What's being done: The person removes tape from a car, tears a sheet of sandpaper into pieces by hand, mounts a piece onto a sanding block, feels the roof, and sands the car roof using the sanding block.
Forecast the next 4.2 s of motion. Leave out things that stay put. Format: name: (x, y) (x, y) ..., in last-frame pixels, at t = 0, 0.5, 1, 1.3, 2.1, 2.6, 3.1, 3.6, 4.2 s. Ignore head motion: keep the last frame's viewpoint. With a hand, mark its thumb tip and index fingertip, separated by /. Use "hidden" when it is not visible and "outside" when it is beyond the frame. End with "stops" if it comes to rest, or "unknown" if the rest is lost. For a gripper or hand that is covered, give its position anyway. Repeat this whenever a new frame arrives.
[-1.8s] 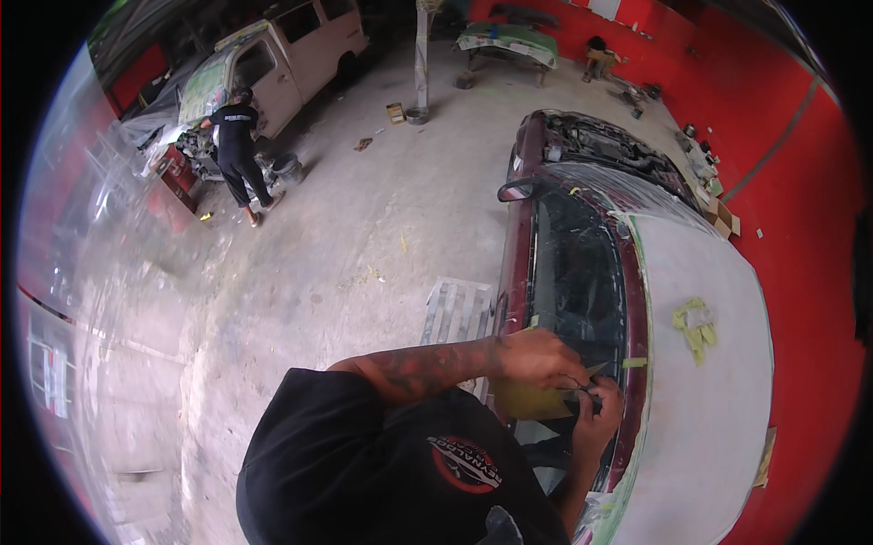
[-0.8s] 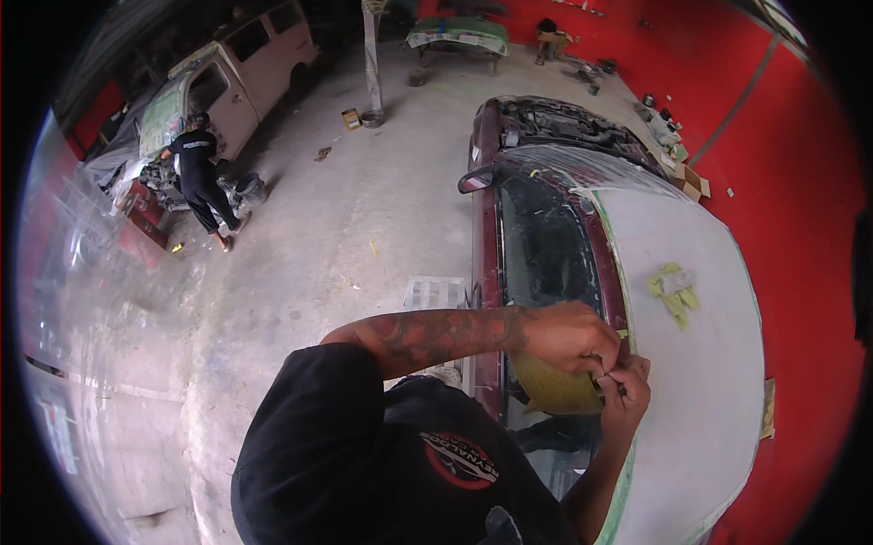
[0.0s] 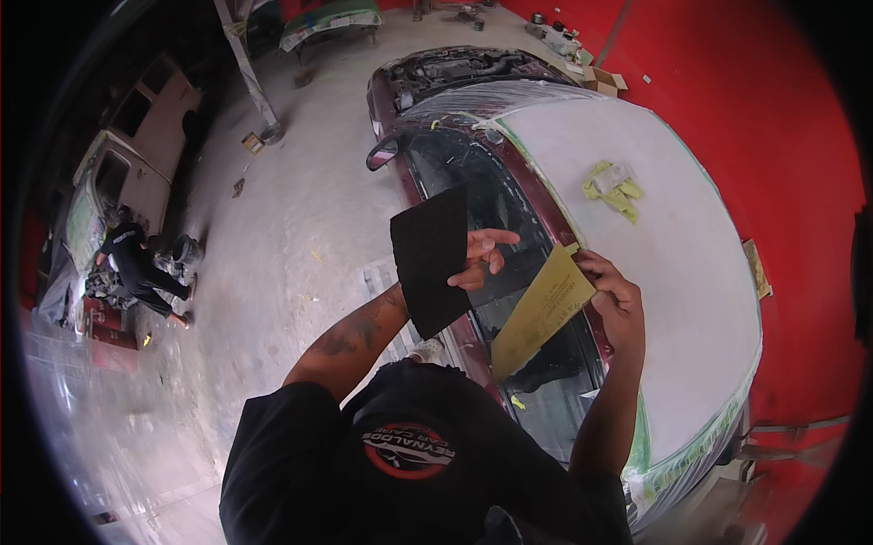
sandpaper piece with full round logo: (431, 262) (452, 343) (454, 356) (457, 367) (462, 313) (469, 315) (470, 318) (422, 331) (468, 367)
sandpaper piece, black with tan back: (543, 311) (498, 290) (485, 287) (482, 296) (470, 364) (470, 370) (463, 371) (467, 320) (464, 300)
sandpaper strip with partial logo: hidden hidden hidden hidden hidden hidden hidden (506, 333) (523, 314)
left hand: (489, 243)/(518, 245) (490, 299)/(500, 299) (470, 294)/(472, 299) (458, 293)/(451, 306) (460, 254)/(456, 215) (491, 265)/(493, 264) (469, 278)/(467, 249) (475, 280)/(485, 280) (446, 289)/(454, 287)
right hand: (592, 293)/(590, 292) (526, 291)/(498, 287) (539, 281)/(531, 279) (546, 289)/(539, 287) (526, 279)/(523, 278) (536, 285)/(534, 280) (539, 287)/(533, 284) (538, 288)/(531, 287) (549, 296)/(545, 304)

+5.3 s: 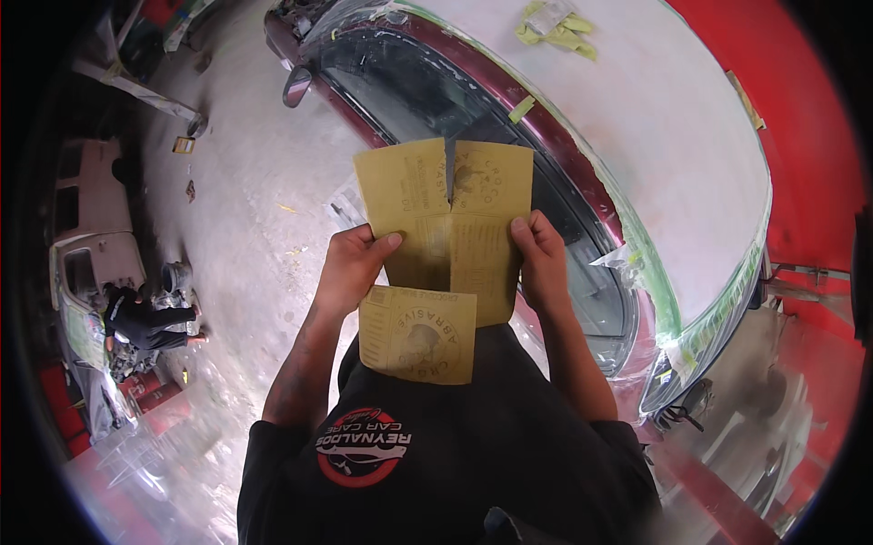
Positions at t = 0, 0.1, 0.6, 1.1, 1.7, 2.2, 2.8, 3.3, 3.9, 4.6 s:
sandpaper piece with full round logo: (417, 334) (412, 343) (413, 351) (415, 354) (352, 329) (331, 322) (339, 346) (440, 292) (317, 126) (395, 53)
sandpaper piece, black with tan back: (406, 211) (406, 219) (422, 236) (416, 226) (415, 225) (430, 250) (412, 187) (504, 209) outside (476, 12)
sandpaper strip with partial logo: (490, 229) (493, 232) (501, 238) (497, 237) (483, 236) (498, 237) (533, 227) (512, 207) outside (484, 21)
left hand: (399, 241)/(408, 239) (392, 243)/(402, 236) (409, 252)/(413, 247) (400, 248)/(406, 248) (407, 272)/(399, 239) (407, 277)/(421, 277) (389, 231)/(398, 222) (409, 233)/(418, 242) (294, 135)/(299, 128) (375, 48)/(385, 44)
right hand: (516, 220)/(513, 238) (519, 225)/(514, 241) (524, 236)/(515, 247) (518, 235)/(510, 247) (498, 272)/(508, 227) (508, 278)/(519, 236) (544, 245)/(541, 231) (498, 236)/(499, 221) outside (544, 23)/(579, 30)

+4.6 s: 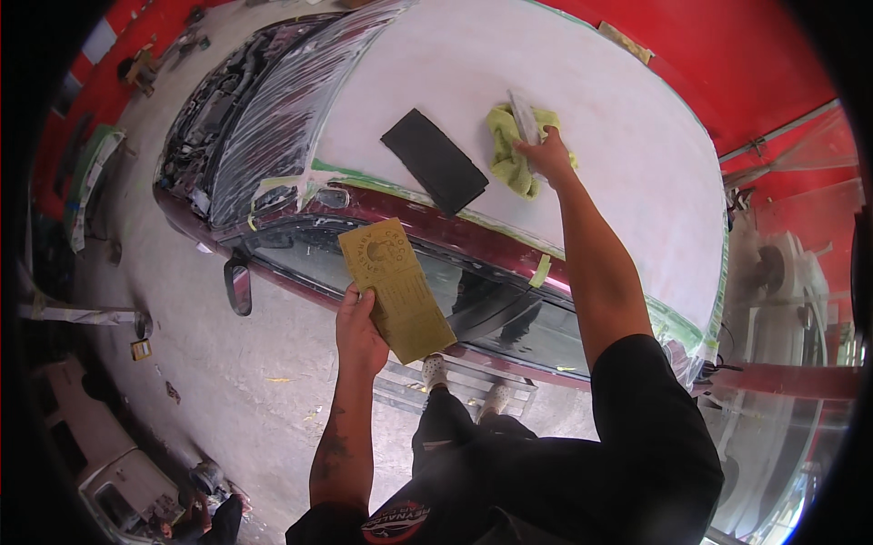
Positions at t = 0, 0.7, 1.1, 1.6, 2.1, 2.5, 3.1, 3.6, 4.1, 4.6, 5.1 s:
sanding block: (524, 120) (500, 231) (530, 244) (564, 243) (619, 304) (695, 330) hidden hidden hidden hidden hidden
sandpaper piece with full round logo: (396, 290) (471, 230) (511, 243) (540, 246) (620, 299) (693, 326) (700, 310) stops
left hand: (368, 295)/(372, 279) (465, 237)/(485, 223) (515, 259)/(511, 223) (548, 259)/(544, 227) (617, 309)/(606, 268) (611, 281)/(620, 251) (686, 236)/(688, 210) (705, 214)/(705, 192) (699, 234)/(699, 209) (684, 262)/(685, 232) (670, 286)/(671, 254)
right hand: (515, 144)/(545, 129) (502, 294)/(519, 246) (521, 313)/(538, 264) (539, 310)/(564, 266) (593, 346)/(612, 315) (689, 334)/(693, 330) (699, 321)/(698, 314) (702, 326)/(695, 319) (711, 324)/(702, 316) stops

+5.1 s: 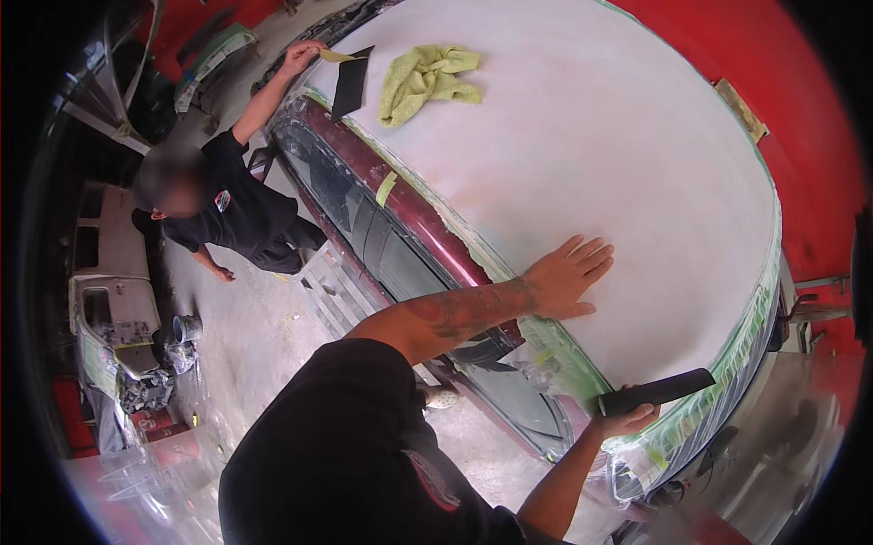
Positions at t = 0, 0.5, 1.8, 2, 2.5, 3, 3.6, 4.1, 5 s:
left hand: (591, 308)/(608, 259) (658, 278)/(672, 236) (632, 296)/(646, 248) (557, 291)/(561, 234) (517, 238)/(499, 206) (511, 233)/(498, 212) stops
right hand: (654, 408)/(654, 396) (647, 412)/(648, 399) (653, 411)/(652, 399) (662, 403)/(657, 394) (677, 398)/(674, 390) (680, 401)/(677, 393) stops

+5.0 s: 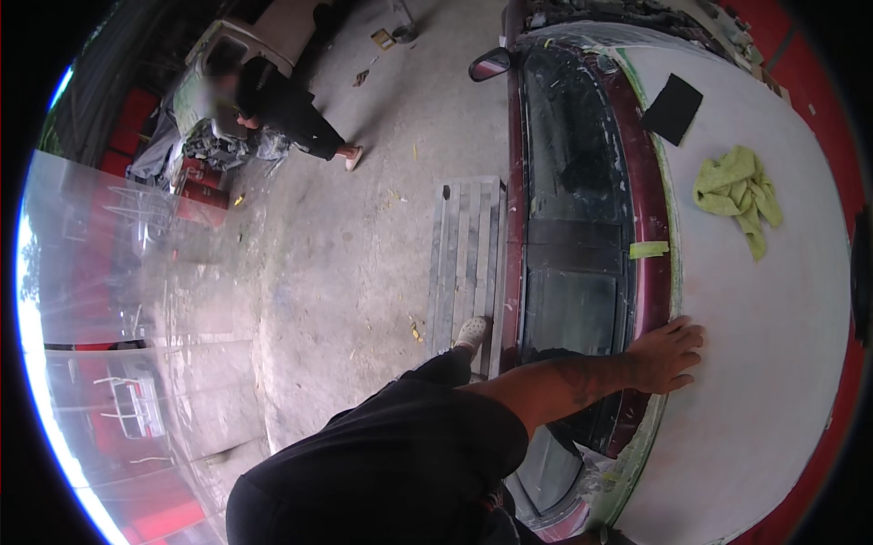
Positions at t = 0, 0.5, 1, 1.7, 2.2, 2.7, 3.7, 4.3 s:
left hand: (687, 383)/(693, 363) (686, 383)/(694, 361) (686, 383)/(692, 362) (683, 381)/(693, 361) (472, 123)/(407, 81) (656, 297)/(661, 247) (742, 482)/(769, 462) (687, 477)/(724, 464)

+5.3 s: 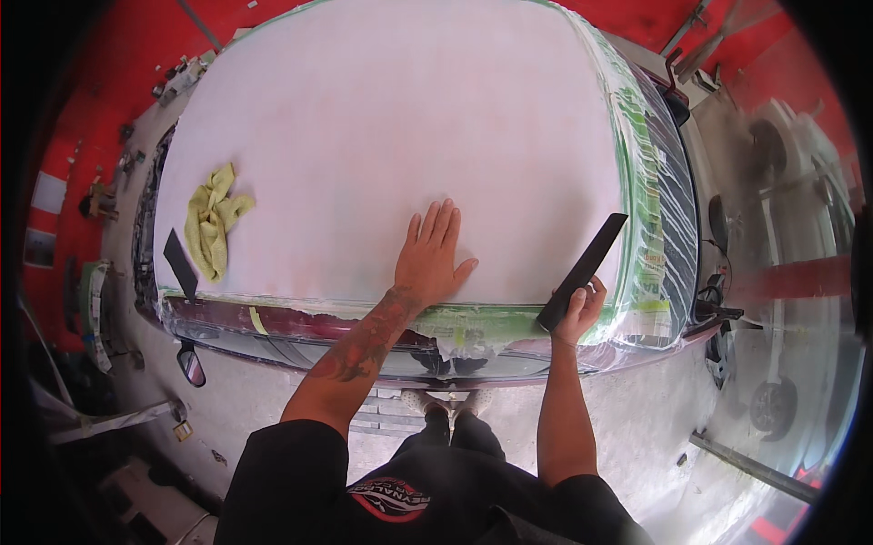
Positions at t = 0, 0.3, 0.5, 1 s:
sanding block: hidden hidden (509, 199) (437, 196)
sandpaper piece with full round logo: (582, 271) (585, 257) (495, 200) (422, 207)
left hand: (470, 260)/(454, 211) (343, 259)/(307, 231) (304, 242)/(267, 231) unknown
right hand: (582, 289)/(589, 275) (587, 269)/(593, 258) (506, 237)/(526, 211) (446, 240)/(452, 205)

